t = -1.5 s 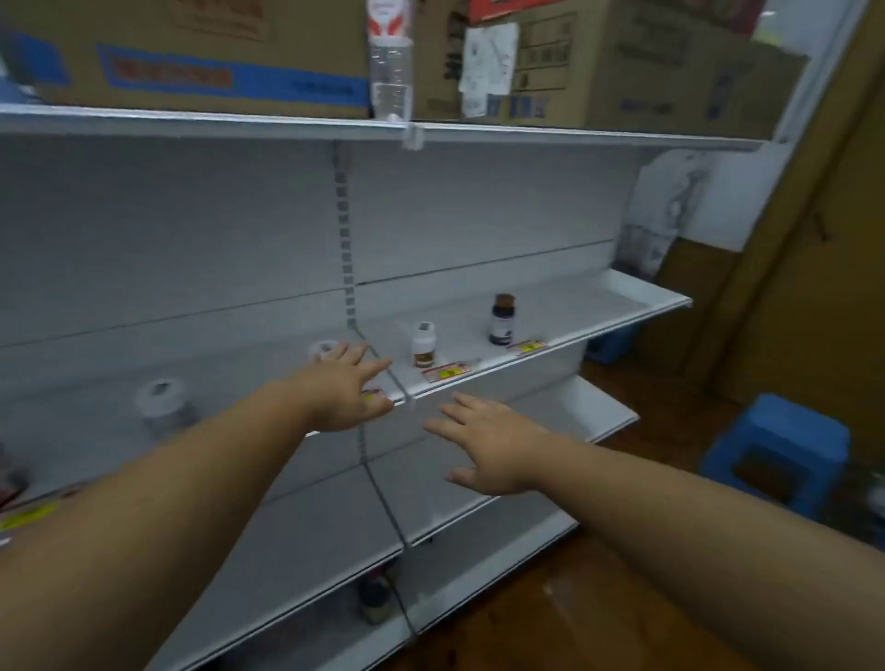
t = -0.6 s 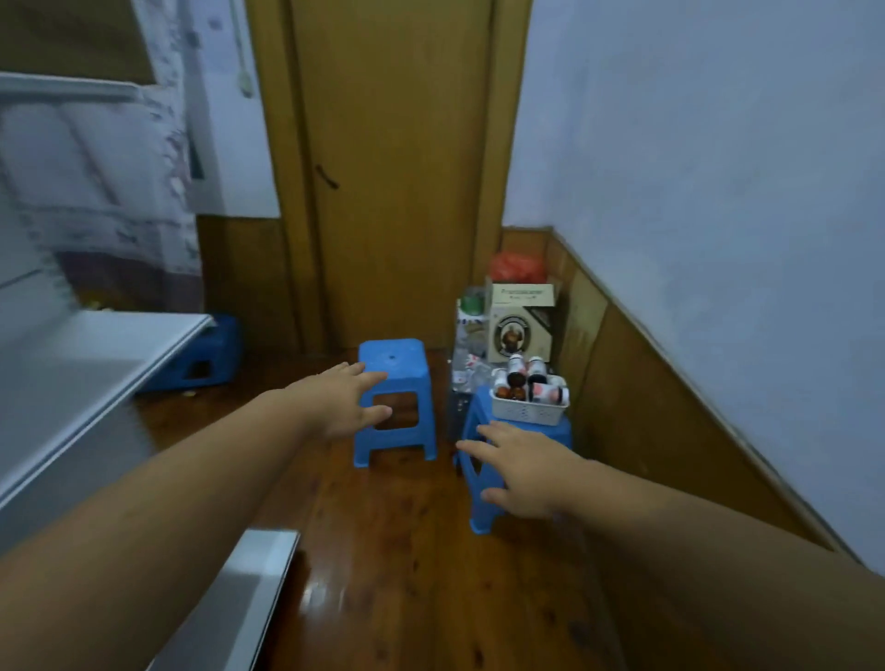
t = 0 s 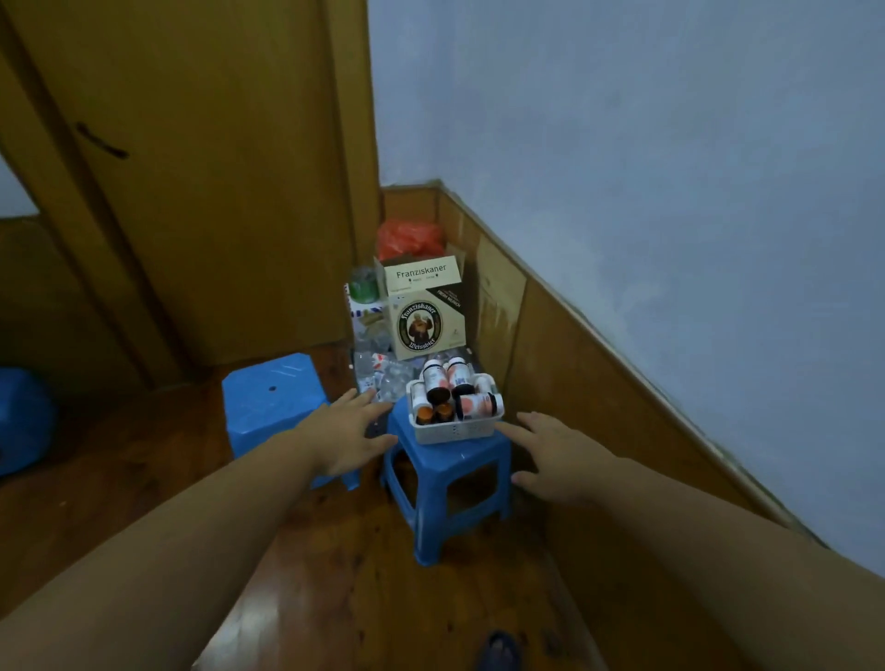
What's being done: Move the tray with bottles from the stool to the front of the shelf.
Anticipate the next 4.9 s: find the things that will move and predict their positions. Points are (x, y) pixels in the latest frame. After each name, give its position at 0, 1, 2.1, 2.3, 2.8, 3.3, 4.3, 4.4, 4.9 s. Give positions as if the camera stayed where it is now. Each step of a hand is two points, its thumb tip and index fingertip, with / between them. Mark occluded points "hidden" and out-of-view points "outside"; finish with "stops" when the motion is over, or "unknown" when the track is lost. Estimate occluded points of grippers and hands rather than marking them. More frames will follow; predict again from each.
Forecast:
white plastic tray: (455, 415) (455, 415) (454, 419) (450, 416) (401, 443) outside hidden hidden hidden
dark bottle with pink label and white cap: (436, 380) (436, 380) (434, 379) (428, 375) (367, 409) outside hidden hidden hidden
dark bottle with pink label and white cap: (460, 378) (460, 378) (458, 381) (451, 378) (386, 397) (264, 670) hidden hidden hidden
left hand: (399, 434)/(393, 393) (415, 365)/(414, 368) (440, 375)/(428, 388) (435, 367)/(420, 384) (377, 388)/(361, 434) outside unknown
right hand: (507, 471)/(491, 413) (501, 358)/(512, 367) (461, 381)/(481, 377) (455, 376)/(474, 372) (395, 388)/(401, 381) (273, 656)/(262, 599) unknown

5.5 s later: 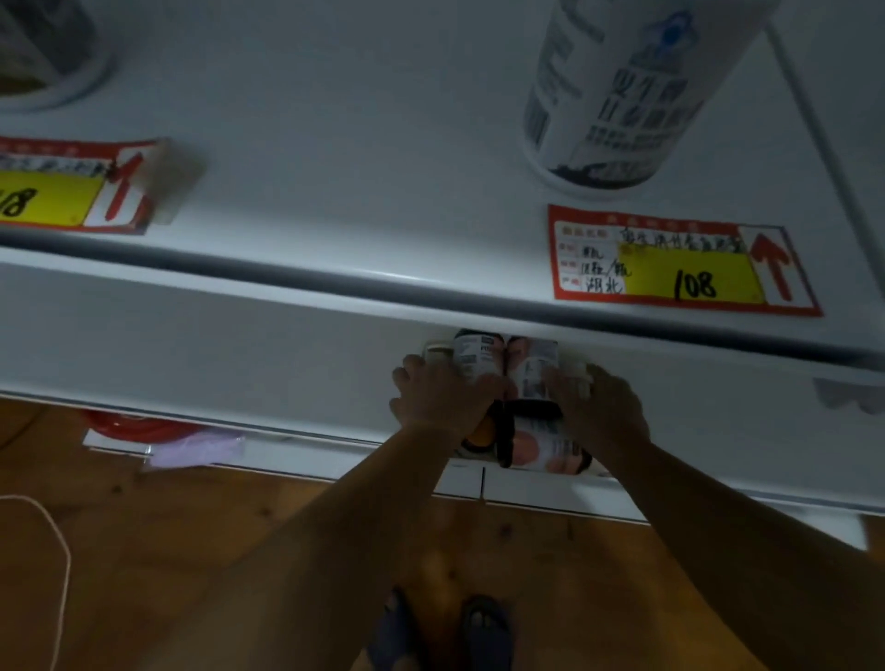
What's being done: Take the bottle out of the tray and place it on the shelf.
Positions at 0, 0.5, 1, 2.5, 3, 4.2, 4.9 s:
dark bottle with pink label and white cap: (478, 360) (466, 362) outside outside outside stops
dark bottle with pink label and white cap: (534, 368) (528, 366) (303, 567) outside outside stops
dark bottle with pink label and white cap: (545, 445) (545, 445) (545, 445) hidden hidden (541, 445) (571, 519)
white bottle with gold-trimmed label: hidden hidden hidden hidden hidden (433, 365) (435, 443)
left hand: (502, 382)/(439, 367) (490, 386)/(475, 397) outside outside outside (480, 401)/(421, 372) (458, 505)/(432, 415)
right hand: (543, 371)/(582, 370) (515, 375)/(525, 370) outside/(295, 585) outside unknown

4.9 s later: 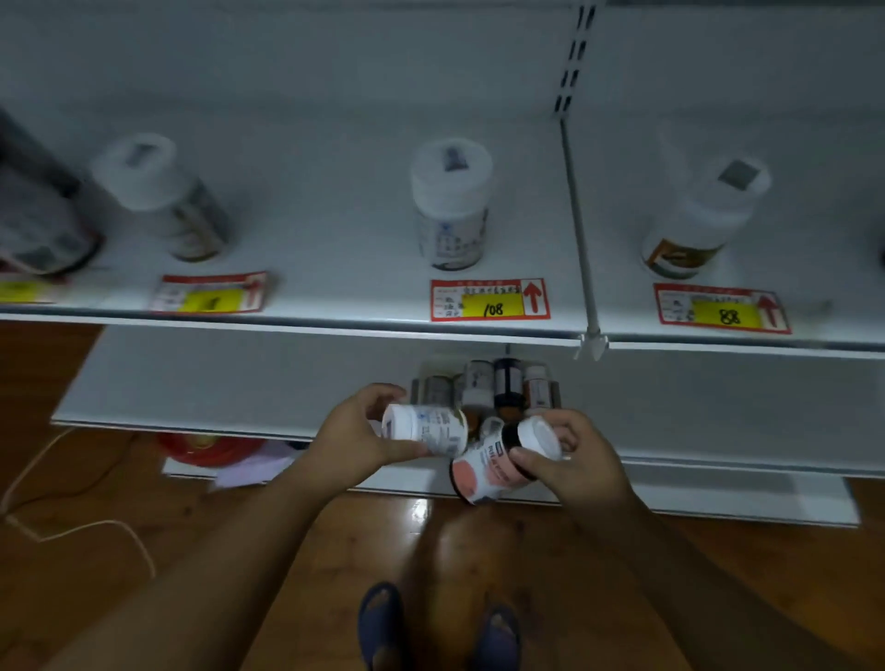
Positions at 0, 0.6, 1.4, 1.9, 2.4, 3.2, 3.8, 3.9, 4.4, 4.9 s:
dark bottle with pink label and white cap: (503, 459) (175, 382) (22, 90) (35, 107) stops
white bottle with gold-trimmed label: (425, 429) (169, 355) (71, 283) (115, 213) (273, 205) (225, 191) stops
white bottle with blue logo and dark band: (477, 385) (477, 385) (477, 385) (477, 385) (477, 385) (477, 385) (469, 380) (468, 379) (461, 375) (463, 403)
left hand: (425, 450)/(408, 399) (84, 331)/(69, 281) outside outside outside (397, 441)/(397, 444) (499, 388)/(478, 371) (496, 389)/(489, 371) (470, 380)/(450, 355) (461, 383)/(454, 355)
right hand: (511, 453)/(531, 421) (119, 299)/(115, 243) outside outside (197, 203)/(210, 156) (485, 504)/(483, 480) (497, 417)/(497, 370) (497, 410)/(503, 373) (527, 400)/(541, 369) (530, 397)/(539, 376)

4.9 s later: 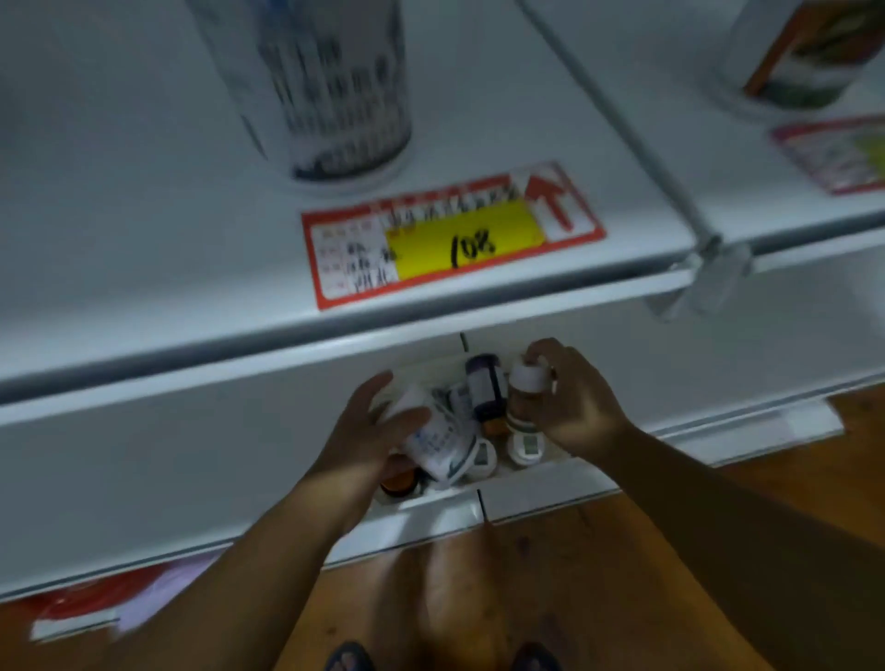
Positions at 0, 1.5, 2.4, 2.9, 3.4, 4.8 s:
white bottle with blue logo and dark band: (431, 433) outside outside outside stops
small white bottle with orange label: (527, 392) hidden outside outside stops
left hand: (423, 408)/(403, 370) outside unknown

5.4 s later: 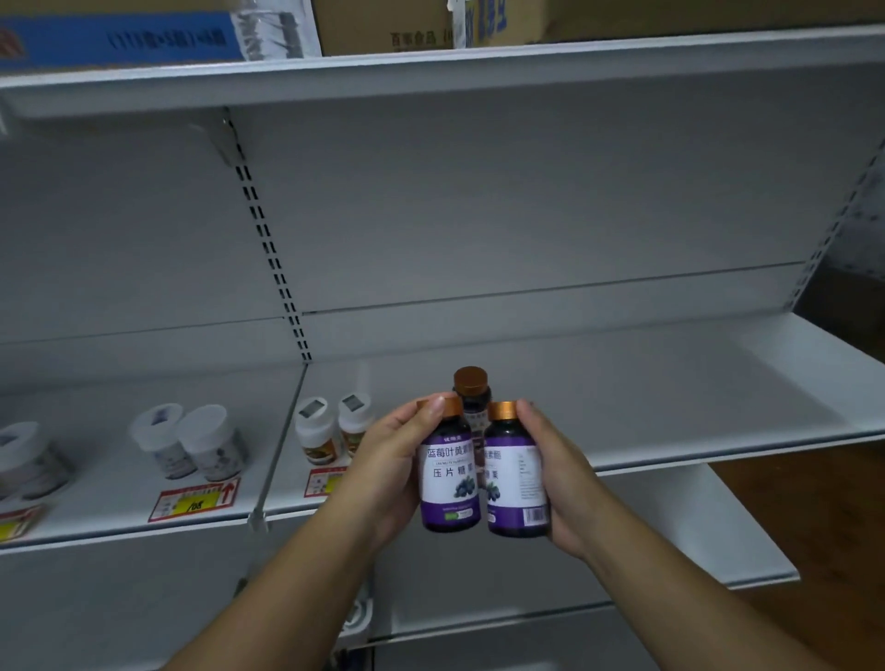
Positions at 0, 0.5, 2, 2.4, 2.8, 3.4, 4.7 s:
purple bottle with orange cap: (448, 465) (469, 408) (472, 397) stops
purple bottle with orange cap: (514, 470) (535, 436) (522, 395) stops
small white bottle with orange label: (313, 619) (313, 619) (313, 619) (313, 619) (313, 619) (314, 621) (123, 539)
small white bottle with orange label: (355, 613) (355, 613) (355, 613) (355, 613) (352, 613) (348, 614) (210, 531)
left hand: (447, 407)/(465, 400) (461, 356)/(475, 350) (460, 327)/(439, 309) (249, 319)/(257, 314) (191, 619)/(185, 635) (318, 620)/(310, 602) (163, 483)/(177, 471)
right hand: (502, 408)/(473, 415) (515, 394)/(507, 389) (502, 374)/(504, 330) (266, 422)/(247, 367) outside/(220, 662) (348, 612)/(346, 588) (223, 491)/(225, 476)

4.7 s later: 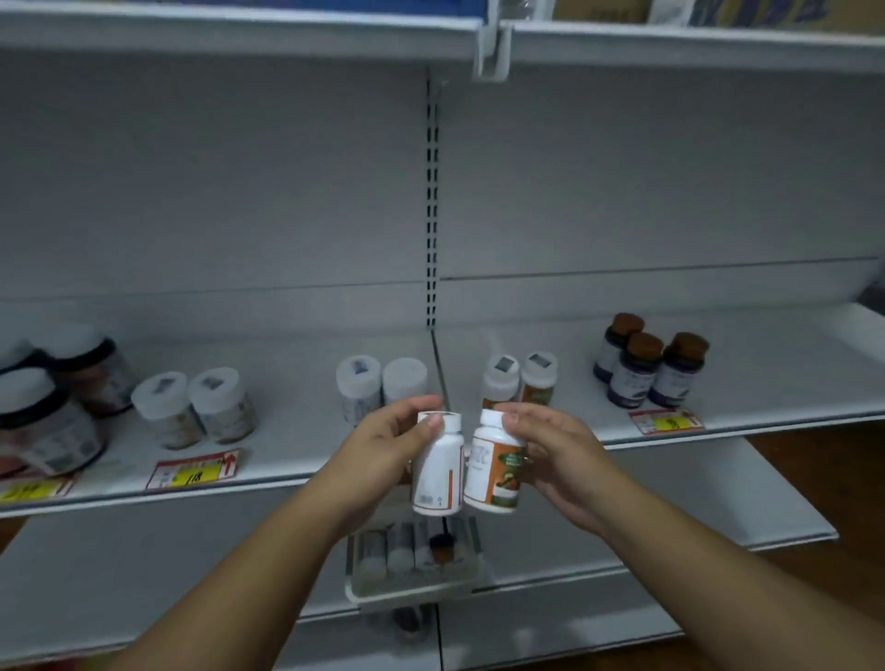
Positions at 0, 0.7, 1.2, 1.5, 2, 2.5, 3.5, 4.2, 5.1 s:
small white bottle with orange label: (437, 463) (519, 286) (505, 331) (508, 340) (502, 344) (496, 349) stops
small white bottle with orange label: (495, 461) (570, 277) (538, 332) (536, 341) stops
white bottle with gold-trimmed label: (372, 553) (372, 553) (372, 553) (372, 553) (372, 553) (372, 553) (363, 541) (375, 603) (298, 467)
white bottle with gold-trimmed label: (400, 548) (400, 548) (400, 548) (400, 548) (400, 548) (400, 548) (396, 536) (414, 574) (391, 422)
left hand: (437, 419)/(449, 408) (517, 243)/(509, 254) (513, 325)/(504, 331) (517, 335)/(509, 345) (459, 281)/(437, 248) (339, 436)/(288, 474) (376, 544)/(374, 522) (376, 609)/(360, 570) (273, 448)/(312, 434)
right hand: (495, 427)/(487, 415) (548, 251)/(551, 234) (520, 344)/(523, 336) (518, 347)/(514, 331) (480, 330)/(468, 286) (375, 523)/(390, 521) (400, 560)/(394, 521) (403, 596)/(405, 534) (390, 400)/(359, 407)

